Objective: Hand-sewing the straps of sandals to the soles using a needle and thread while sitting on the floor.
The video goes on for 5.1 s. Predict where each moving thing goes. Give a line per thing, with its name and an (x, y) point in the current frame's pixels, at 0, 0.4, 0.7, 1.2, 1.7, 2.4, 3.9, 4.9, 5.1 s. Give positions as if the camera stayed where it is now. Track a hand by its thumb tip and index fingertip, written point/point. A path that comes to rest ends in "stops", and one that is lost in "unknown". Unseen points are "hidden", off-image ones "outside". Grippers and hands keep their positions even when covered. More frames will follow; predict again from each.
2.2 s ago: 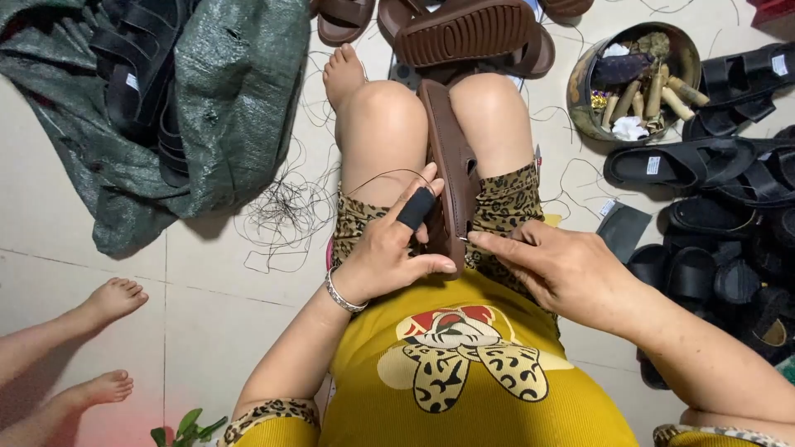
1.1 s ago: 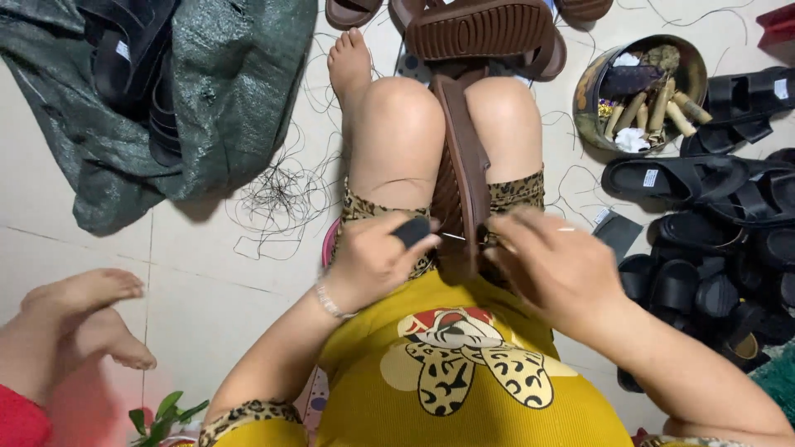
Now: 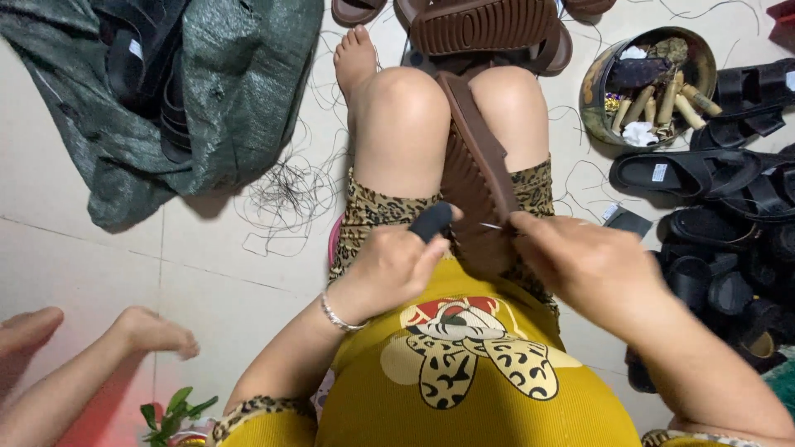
brown sandal: (476, 171) (475, 168) (477, 169) (477, 164) (476, 165) (479, 174) (479, 174) (466, 146) (467, 145)
wooden-handled sewing awl: (512, 231) (523, 238) (515, 240) (519, 244) (495, 232) (565, 259) hidden (510, 236) (508, 236)
dark sewing thread: (465, 223) (444, 223) (460, 237) (457, 238) (446, 223) (510, 246) (418, 219) hidden hidden
left hand: (440, 241)/(425, 256) (433, 231)/(435, 199) (454, 253)/(456, 216) (459, 247)/(452, 210) (443, 234)/(438, 189) (363, 214)/(359, 170) (107, 180)/(79, 155) (472, 250)/(456, 166) (475, 248)/(458, 170)
right hand: (532, 242)/(526, 214) (553, 257)/(519, 225) (541, 262)/(510, 231) (512, 276)/(504, 227) (498, 240)/(495, 216) (554, 258)/(544, 260) (765, 212)/(746, 239) (537, 262)/(496, 215) (526, 263)/(493, 218)

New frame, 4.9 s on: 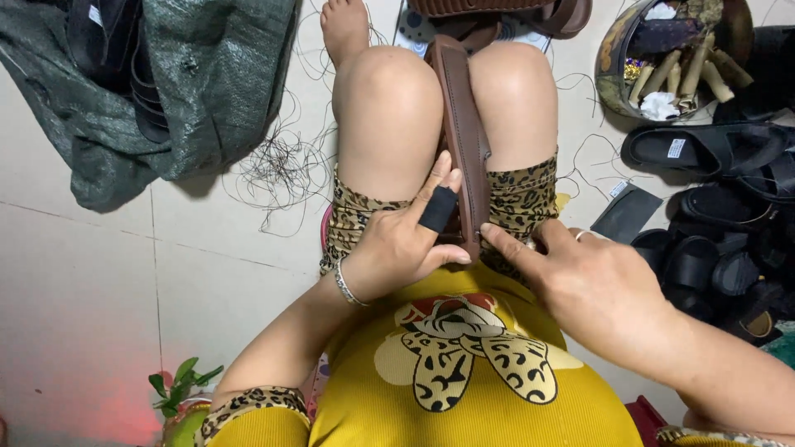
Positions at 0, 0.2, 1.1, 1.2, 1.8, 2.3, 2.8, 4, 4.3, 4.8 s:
brown sandal: (460, 147) (461, 145) (469, 157) (462, 163) (459, 164) (459, 164) (459, 164) (459, 164) (466, 159) (466, 147)
wooden-handled sewing awl: (512, 242) (509, 243) (515, 237) (590, 253) (552, 255) (502, 233) hidden (525, 231) (503, 239) (490, 240)
dark sewing thread: hidden hidden hidden hidden (493, 235) (421, 220) (488, 218) (494, 236) hidden hidden
left hand: (471, 256)/(450, 168) (474, 255)/(452, 172) (457, 242)/(445, 253) (438, 235)/(427, 245) (408, 218)/(395, 185) (392, 227)/(393, 199) (383, 225)/(388, 219) (387, 238)/(364, 167) (459, 267)/(452, 175) (475, 258)/(451, 173)
right hand: (542, 270)/(496, 221) (529, 272)/(492, 223) (546, 262)/(519, 223) (623, 271)/(581, 229) (524, 268)/(524, 245) (511, 228)/(505, 213) (638, 190)/(650, 154) (548, 248)/(521, 212) (531, 258)/(491, 228) (492, 259)/(502, 224)

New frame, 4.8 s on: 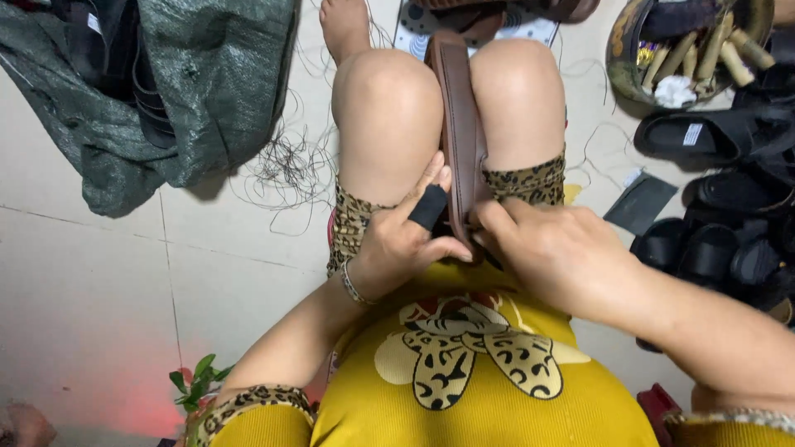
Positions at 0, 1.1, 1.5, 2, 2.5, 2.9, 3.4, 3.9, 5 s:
brown sandal: (460, 143) (458, 167) (458, 167) (458, 167) (458, 167) (458, 167) (453, 161) (453, 142) (459, 162)
wooden-handled sewing awl: (489, 236) (558, 251) (552, 252) (544, 255) (536, 258) (579, 194) (496, 229) (503, 225) (570, 225)
dark sewing thread: hidden (502, 240) (481, 220) (491, 228) (483, 248) (500, 217) hidden hidden (508, 229)
left hand: (475, 255)/(446, 170) (407, 219)/(398, 179) (390, 220)/(394, 201) (439, 293)/(438, 294) (398, 263)/(417, 278) (358, 263)/(365, 279) (450, 260)/(429, 173) (471, 250)/(452, 178) (334, 197)/(318, 173)
right hand: (492, 256)/(501, 220) (551, 265)/(551, 275) (539, 195)/(533, 193) (541, 213)/(538, 172) (506, 262)/(484, 271) (582, 150)/(583, 149) (525, 252)/(484, 223) (518, 252)/(493, 211) (576, 253)/(550, 236)

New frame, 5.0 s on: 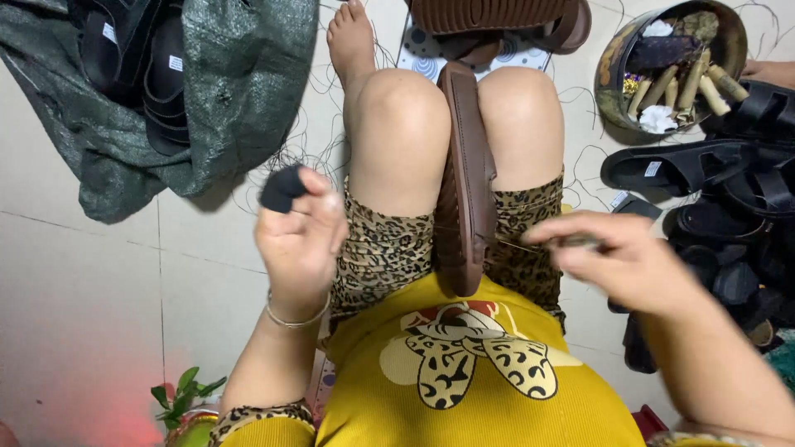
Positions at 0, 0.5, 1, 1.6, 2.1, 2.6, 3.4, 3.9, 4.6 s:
brown sandal: (465, 179) (464, 191) (457, 182) (457, 182) (457, 182) (467, 161) (472, 188) (469, 182) (464, 195)
wooden-handled sewing awl: (566, 242) (516, 252) hidden hidden (548, 196) (530, 222) (505, 259) (505, 262) (485, 266)
dark sewing thread: (509, 245) (445, 244) hidden hidden (500, 237) hidden hidden hidden hidden
left hand: (341, 208)/(328, 184) (423, 249)/(422, 222) (262, 188)/(259, 167) (455, 284)/(413, 297) (336, 234)/(315, 195) (479, 262)/(450, 187) (462, 281)/(455, 195) (468, 278)/(459, 198) (440, 270)/(438, 283)
right hand: (572, 269)/(547, 253) (531, 247)/(524, 224) unknown

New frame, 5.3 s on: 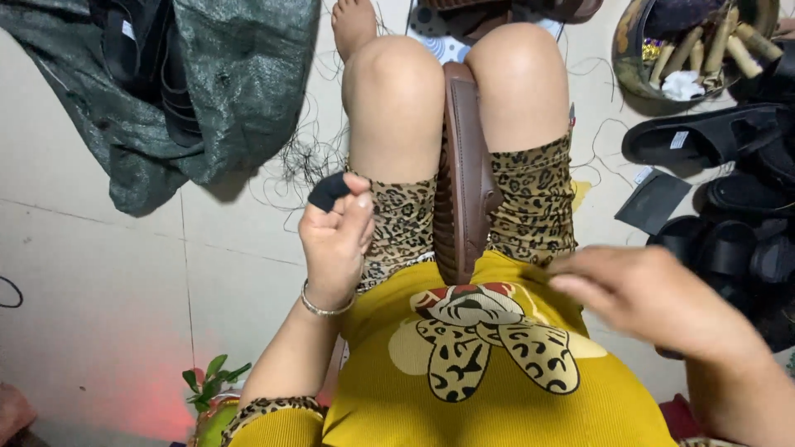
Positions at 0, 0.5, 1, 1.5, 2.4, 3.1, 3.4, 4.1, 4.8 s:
brown sandal: (465, 174) (465, 174) (465, 174) (465, 174) (465, 174) (465, 174) (465, 174) (491, 178) (489, 188)
wooden-handled sewing awl: (559, 276) (582, 240) (557, 248) (553, 256) hidden (543, 270) (544, 237) (513, 249) (506, 248)
dark sewing thread: (509, 258) (530, 240) (514, 238) (515, 248) hidden (522, 262) (502, 256) (571, 142) (457, 241)
left hand: (370, 204)/(364, 186) (500, 416)/(514, 382) (458, 391)/(489, 348) (454, 425)/(512, 385) (391, 202)/(392, 204) (471, 258)/(422, 271) (451, 296)/(431, 312) (476, 267)/(478, 190) (449, 252)/(446, 229)
right hand: (566, 297)/(554, 292) (562, 244)/(558, 248) (538, 252)/(535, 240) (537, 260)/(532, 245) (656, 178)/(663, 181) (533, 276)/(517, 278) (559, 205)/(546, 233) (535, 274)/(503, 239) (509, 256)/(508, 229)

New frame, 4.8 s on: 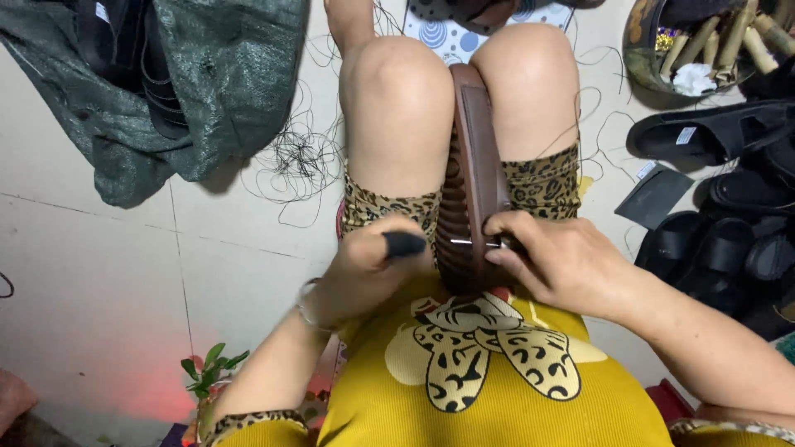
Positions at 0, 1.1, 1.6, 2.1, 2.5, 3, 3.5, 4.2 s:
wooden-handled sewing awl: (494, 243) (512, 238) (592, 196) (570, 210) (550, 223) (508, 238) (492, 233) (554, 255)
dark sewing thread: (442, 242) (434, 227) (508, 229) (532, 140) (508, 238) (480, 237) (448, 235) (430, 222)
left hand: (434, 254)/(430, 229) (399, 227)/(398, 200) (431, 262)/(416, 282) (440, 289)/(421, 302) (349, 216)/(329, 179) (465, 268)/(462, 184) (433, 276)/(443, 249) (387, 225)/(378, 192)
right hand: (498, 252)/(495, 223) (519, 245)/(520, 206) (591, 199)/(597, 148) (526, 225)/(540, 258) (569, 225)/(545, 183) (531, 273)/(493, 228) (493, 245)/(492, 221) (548, 278)/(561, 296)

